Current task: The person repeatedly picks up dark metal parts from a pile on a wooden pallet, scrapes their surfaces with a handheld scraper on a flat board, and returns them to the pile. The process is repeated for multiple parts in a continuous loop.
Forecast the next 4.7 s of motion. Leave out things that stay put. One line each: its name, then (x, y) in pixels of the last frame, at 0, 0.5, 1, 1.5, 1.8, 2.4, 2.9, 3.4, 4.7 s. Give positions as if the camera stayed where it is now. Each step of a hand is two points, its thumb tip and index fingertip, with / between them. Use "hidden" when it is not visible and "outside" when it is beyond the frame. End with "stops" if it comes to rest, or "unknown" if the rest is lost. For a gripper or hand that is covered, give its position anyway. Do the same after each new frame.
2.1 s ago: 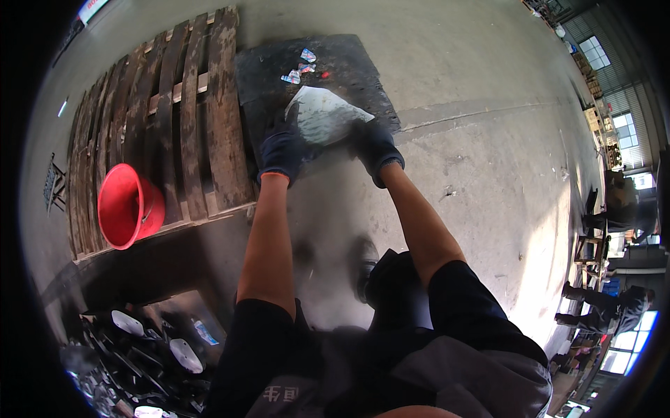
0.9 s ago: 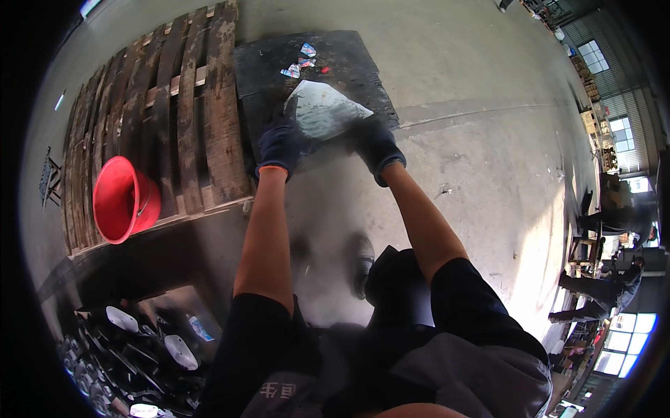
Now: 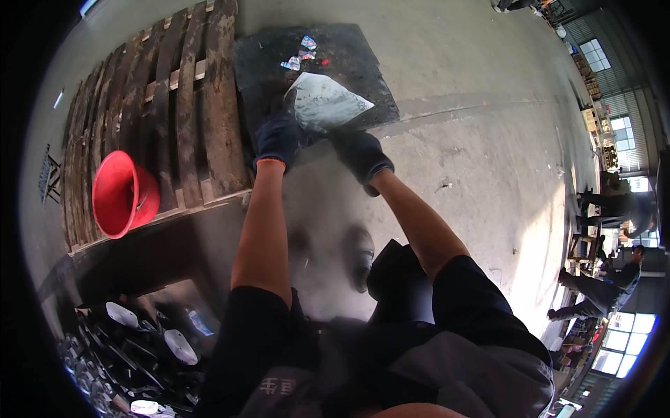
left hand: (300, 129)/(290, 94) (306, 131)/(294, 91) (307, 133)/(293, 94) (308, 136)/(293, 95) (305, 134)/(294, 94) (310, 134)/(292, 95) (310, 135)/(293, 93) (306, 131)/(291, 94) (212, 206)/(202, 195)
right hand: (341, 138)/(337, 134) (350, 123)/(352, 124) (354, 122)/(353, 122) (360, 118)/(359, 120) (353, 127)/(352, 123) (369, 120)/(365, 118) (361, 122)/(359, 118) (377, 116)/(375, 112) (297, 174)/(282, 154)

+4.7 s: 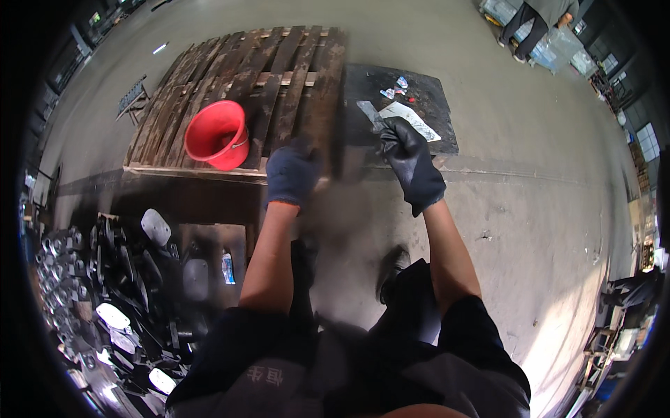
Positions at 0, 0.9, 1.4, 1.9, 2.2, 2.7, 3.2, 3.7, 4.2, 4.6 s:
flat metal scraper blade: (371, 114) (361, 158) (358, 171) (351, 177) (346, 181) (357, 181) hidden hidden hidden (425, 140)
left hand: (312, 152)/(308, 143) (316, 157)/(318, 139) (351, 128)/(348, 131) (343, 123)/(339, 126) (344, 124)/(340, 122) (343, 122)/(341, 124) (342, 120)/(341, 122) (348, 119)/(344, 122) (342, 127)/(336, 133) (354, 143)/(360, 144)
right hand: (385, 144)/(380, 127) (375, 193)/(374, 186) (358, 186)/(358, 179) (354, 197)/(352, 194) (351, 184)/(346, 182) (353, 192)/(353, 186) (335, 208)/(332, 205) (335, 203)/(333, 202) (338, 211)/(335, 208) (426, 153)/(419, 143)

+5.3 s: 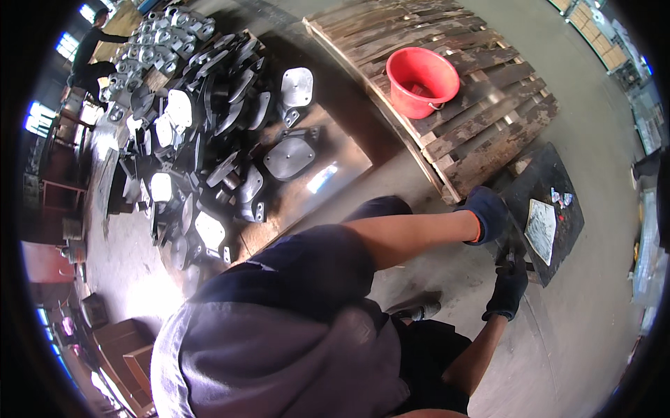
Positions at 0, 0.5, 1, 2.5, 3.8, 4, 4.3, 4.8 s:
flat metal scraper blade: (511, 254) (492, 185) (485, 165) (477, 96) (446, 150) (445, 149) (446, 157) (445, 144)
left hand: (492, 225)/(492, 221) (457, 179)/(456, 178) (453, 194)/(450, 192) (381, 151)/(383, 137) stops
right hand: (510, 267)/(513, 258) (498, 200)/(497, 193) (491, 177)/(487, 174) (483, 105)/(481, 102) (449, 153)/(450, 151) (448, 156)/(449, 155) (452, 166)/(451, 165) (446, 145)/(445, 139)

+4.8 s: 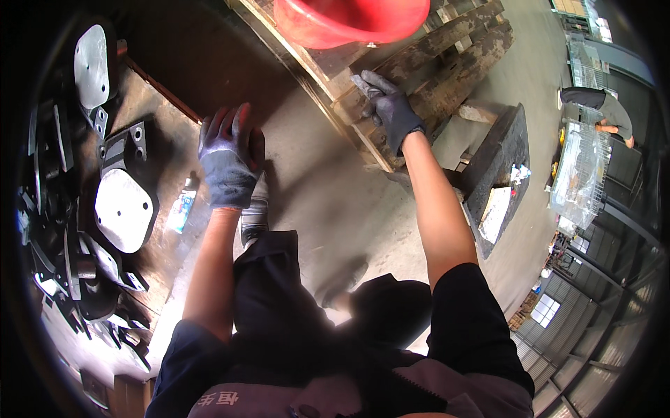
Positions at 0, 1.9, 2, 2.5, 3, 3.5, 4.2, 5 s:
flat metal scraper blade: (362, 86) (355, 99) (362, 106) (348, 96) (362, 115) (365, 117) (423, 57) hidden
right hand: (366, 89)/(362, 76) (365, 109)/(359, 95) (366, 115)/(364, 108) (363, 106)/(360, 103) (371, 128)/(375, 131) (371, 118)/(377, 119) (450, 87)/(429, 78) outside/(373, 4)

